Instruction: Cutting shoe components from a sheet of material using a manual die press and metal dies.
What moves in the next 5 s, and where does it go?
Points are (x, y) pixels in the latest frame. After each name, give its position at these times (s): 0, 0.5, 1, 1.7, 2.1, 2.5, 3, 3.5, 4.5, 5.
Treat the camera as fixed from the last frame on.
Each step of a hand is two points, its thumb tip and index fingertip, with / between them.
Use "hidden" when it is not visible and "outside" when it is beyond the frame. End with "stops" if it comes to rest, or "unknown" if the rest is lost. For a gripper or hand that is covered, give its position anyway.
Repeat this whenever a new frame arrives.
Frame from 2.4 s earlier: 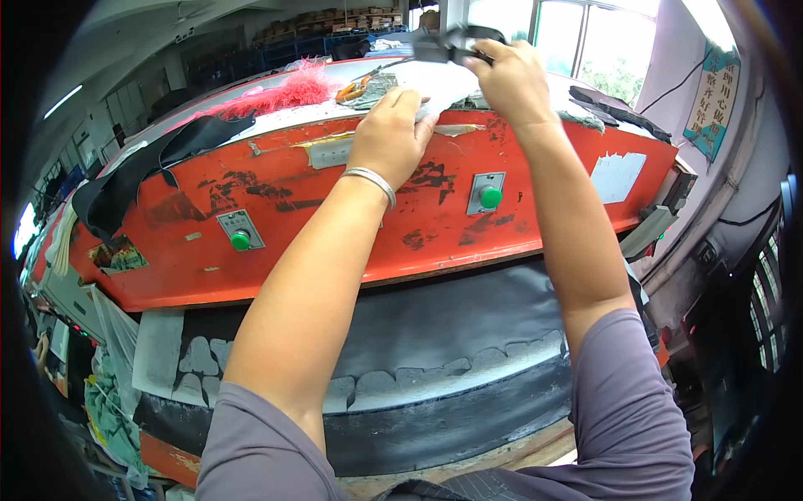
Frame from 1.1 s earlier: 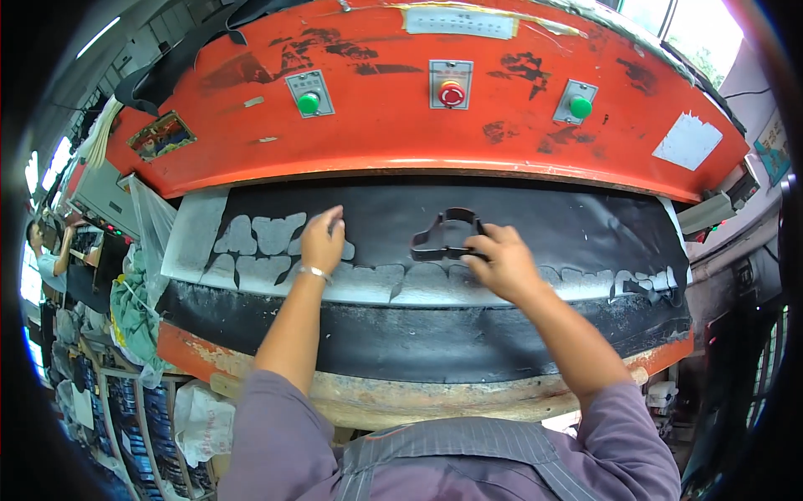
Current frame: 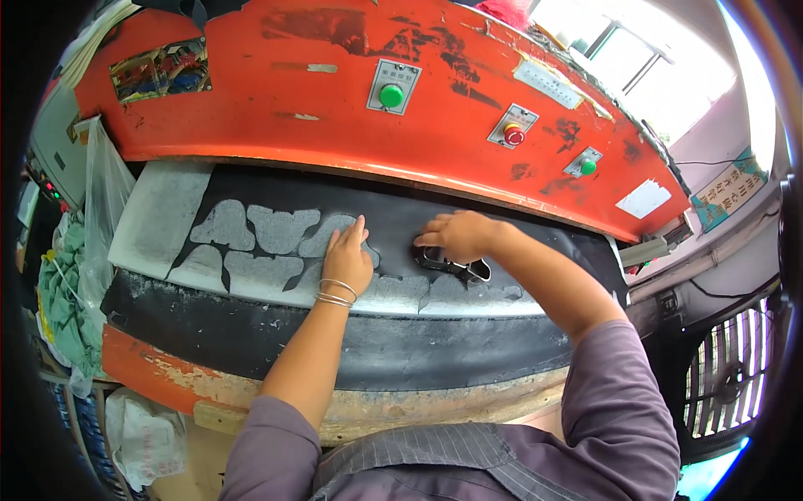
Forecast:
metal cutting die: (449, 261) (413, 240) (412, 242) (412, 238) (442, 215) (442, 215) (442, 215) (422, 231) (460, 234) (488, 244)
large black sheet with cut-outs: (391, 266) (391, 266) (391, 266) (392, 281) (427, 284) (427, 284) (387, 256) (390, 287) stops
sliding press table with wooden handle: (376, 407) (376, 407) (376, 407) (393, 412) (449, 357) (422, 351) (405, 364) (398, 400) stops
white cutting board: (383, 298) (383, 298) (383, 298) (388, 301) (436, 245) (436, 245) (389, 240) (401, 291) stops
left hand: (360, 250)/(360, 217) (363, 251)/(363, 215) (364, 254)/(360, 215) (358, 253)/(354, 217) (420, 133)/(403, 151) (410, 361)/(398, 363) (411, 365)/(394, 372) (377, 292)/(370, 263) (414, 250)/(412, 223) (408, 198)/(405, 196)
right hand: (448, 249)/(422, 243) (441, 228)/(442, 227) (418, 281)/(431, 249) (422, 275)/(432, 244) (622, 172)/(642, 176) (451, 389)/(444, 350) (451, 384)/(432, 365) (404, 220)/(394, 213) (472, 265)/(479, 235) (605, 220)/(617, 205)

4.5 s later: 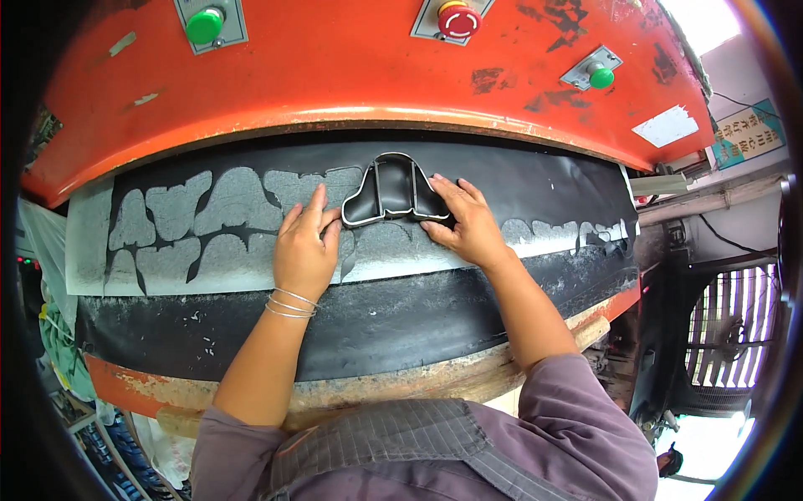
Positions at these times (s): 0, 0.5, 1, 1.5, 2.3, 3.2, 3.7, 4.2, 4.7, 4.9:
metal cutting die: (394, 192) (415, 228) hidden hidden (453, 165) (471, 189) (463, 182) (456, 176) (449, 171) (450, 159)
large black sheet with cut-outs: (358, 238) (358, 238) (358, 238) (340, 242) (398, 246) (398, 246) (398, 246) (398, 246) (408, 203) (427, 186)
sliding press table with wooden handle: (370, 391) (370, 391) (370, 391) (354, 377) (526, 421) (526, 421) (526, 421) (455, 375) (470, 366) (485, 343)
white cutting board: (364, 263) (364, 263) (364, 263) (320, 226) (426, 268) (426, 268) (426, 268) (426, 268) (432, 220) (452, 203)
left hand: (334, 222)/(322, 185) (227, 192)/(232, 185) (336, 394)/(327, 393) (345, 420)/(342, 416) (398, 259)/(378, 218) (409, 220)/(384, 175) (242, 61)/(224, 112) (439, 366)/(431, 364) (448, 335)/(435, 326) (438, 242)/(434, 222)
right hand: (426, 227)/(433, 182) (638, 168)/(653, 140) (410, 397)/(398, 352) (378, 424)/(368, 407) (482, 151)/(480, 124) (472, 232)/(486, 187) (645, 79)/(678, 74) (464, 371)/(454, 347) (428, 164)/(415, 161) (441, 151)/(432, 148)

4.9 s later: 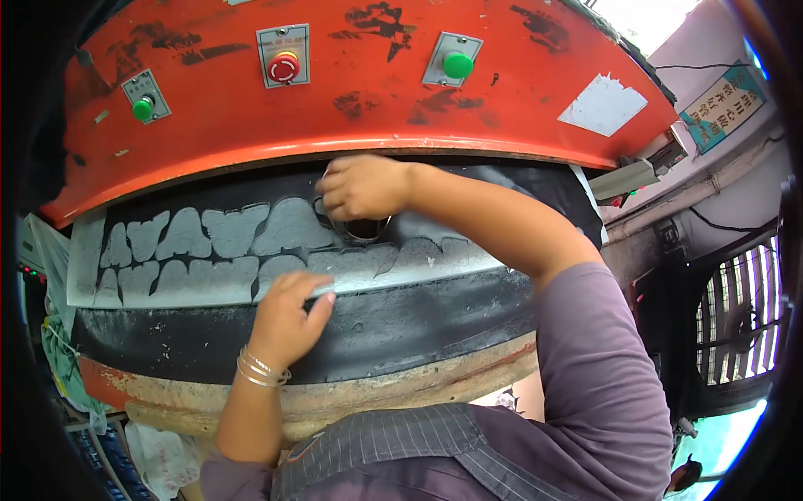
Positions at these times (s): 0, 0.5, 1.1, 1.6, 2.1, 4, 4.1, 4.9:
metal cutting die: (358, 219) (421, 209) (432, 221) (428, 230) (428, 230) (428, 230) (428, 230) (467, 173)
left hand: (328, 300)/(327, 283) (380, 249)/(367, 209) (388, 259)/(378, 220) (360, 234)/(346, 200) (122, 134)/(133, 150) unknown
right hand: (350, 212)/(345, 209) (444, 225)/(449, 199) (464, 253)/(467, 218) (458, 237)/(472, 199) (456, 107)/(472, 105) (429, 412)/(421, 402) (426, 416)/(419, 406) (521, 218)/(507, 210)

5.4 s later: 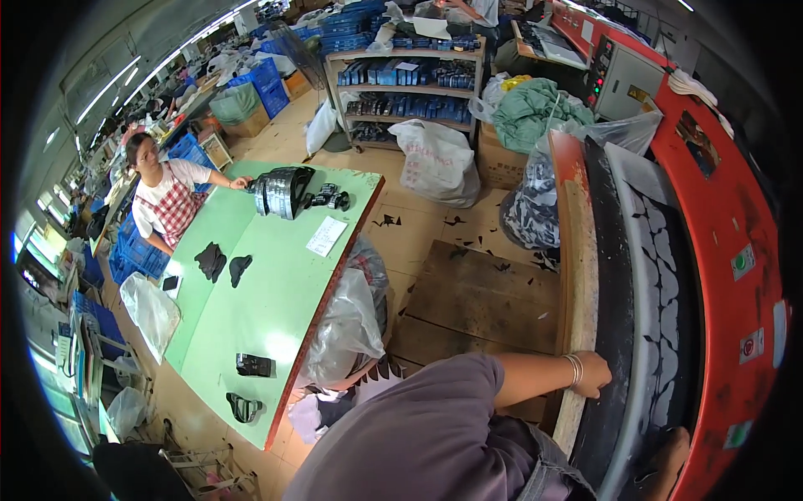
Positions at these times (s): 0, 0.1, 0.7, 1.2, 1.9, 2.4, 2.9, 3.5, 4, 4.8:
metal cutting die: (665, 466) (664, 469) hidden hidden (647, 448) (650, 462) (648, 446) (639, 455) (677, 441) hidden
sliding press table with wooden handle: (580, 326) (580, 326) (580, 326) (580, 326) (580, 326) (580, 326) (580, 326) (580, 326) (580, 326) (605, 393)
left hand: (591, 397)/(591, 388) (591, 396)/(591, 389) (399, 264)/(384, 227) (374, 210)/(361, 188) (460, 232)/(456, 233) (646, 333)/(647, 334) (640, 424)/(655, 414) (636, 431)/(653, 423) (708, 252)/(706, 255) (612, 403)/(609, 400)
right hand: (675, 437)/(675, 436) (680, 453)/(683, 448) outside outside (588, 469)/(606, 482) (620, 477)/(642, 483) (626, 450)/(638, 460) (618, 460)/(633, 470) (681, 441)/(697, 453) (579, 440)/(596, 439)

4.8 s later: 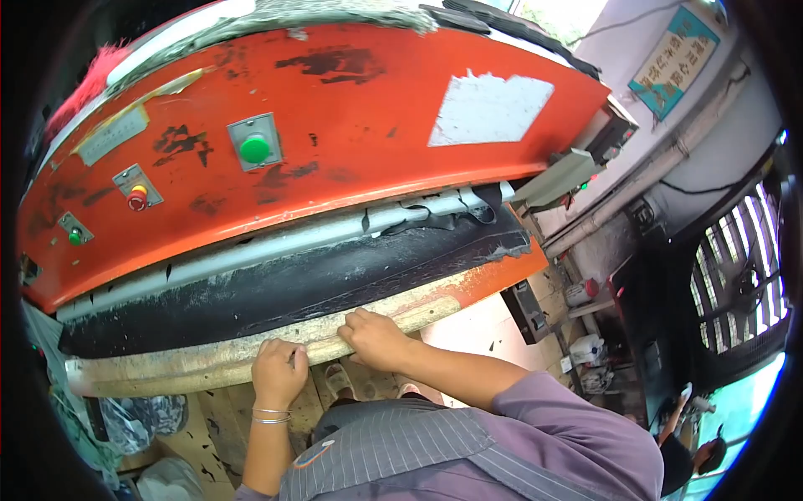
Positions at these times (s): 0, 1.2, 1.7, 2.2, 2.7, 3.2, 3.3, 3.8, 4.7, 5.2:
metal cutting die: hidden (390, 207) (397, 212) (390, 207) hidden hidden hidden (395, 202) (439, 205) (446, 213)
large black sheet with cut-outs: (276, 291) (276, 291) (276, 291) (278, 259) (280, 271) (280, 271) (280, 271) (321, 237) (318, 273) (318, 273)
sliding press table with wooden handle: (295, 346) (349, 360) (349, 360) (332, 353) (284, 338) (321, 327) (328, 326) (342, 348) (374, 385) (374, 385)
white cutting board: (270, 250) (270, 250) (270, 250) (279, 252) (276, 219) (276, 219) (276, 219) (322, 246) (312, 294) (312, 294)
left hand: (301, 352)/(300, 355) (362, 237)/(346, 203) (367, 239)/(357, 221) (356, 239)/(349, 219) (83, 244)/(64, 243) (307, 333)/(305, 333) (333, 338)/(328, 336) (319, 298)/(313, 299) (417, 233)/(408, 215) (416, 239)/(403, 206)
right hand: (356, 358)/(348, 337) (413, 193)/(415, 189) (422, 234)/(425, 206) (417, 229)/(421, 196) (254, 169)/(271, 141) (368, 355)/(355, 325) (369, 349)/(358, 327) (370, 215)/(365, 210) (452, 215)/(465, 194) (458, 247)/(464, 216)

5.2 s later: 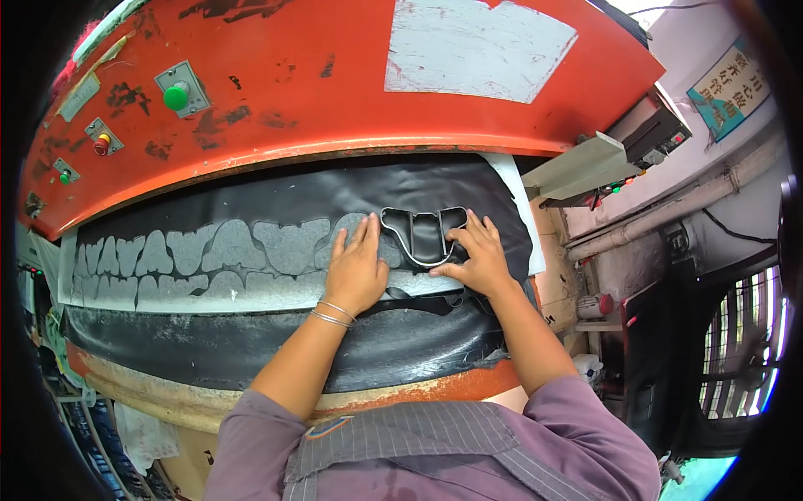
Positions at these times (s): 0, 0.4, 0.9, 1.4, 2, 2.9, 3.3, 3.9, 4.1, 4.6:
metal cutting die: (424, 234) (416, 212) (416, 212) (416, 212) (416, 212) (430, 329) (502, 229) (496, 219) (507, 227) (507, 227)
large black sheet with cut-outs: (282, 276) (282, 276) (282, 276) (282, 276) (297, 239) (319, 261) (319, 261) (319, 261) (319, 261) (331, 255)
sliding press table with wooden handle: (320, 405) (320, 405) (320, 405) (281, 346) (301, 386) (489, 451) stops
white cutting board: (279, 294) (279, 294) (279, 294) (279, 294) (270, 260) (332, 299) stops
stack of black cut shoe pieces: hidden hidden hidden hidden hidden (418, 363) (305, 348) (311, 343) (313, 342) (318, 338)
left hand: (379, 260)/(370, 216) (314, 249)/(293, 205) (48, 244)/(39, 240) (264, 354)/(266, 348) (308, 360)/(301, 364) (382, 323)/(403, 309) (265, 314)/(272, 319) (382, 276)/(370, 255) (433, 247)/(425, 228) (431, 206)/(431, 200)
right hand: (433, 276)/(451, 238) (435, 267)/(465, 215) (137, 194)/(147, 158) (322, 377)/(311, 349) (364, 275)/(373, 225) (437, 353)/(416, 324) (512, 193)/(502, 219) (500, 235)/(511, 226) (488, 260)/(505, 257) (514, 202)/(518, 199)

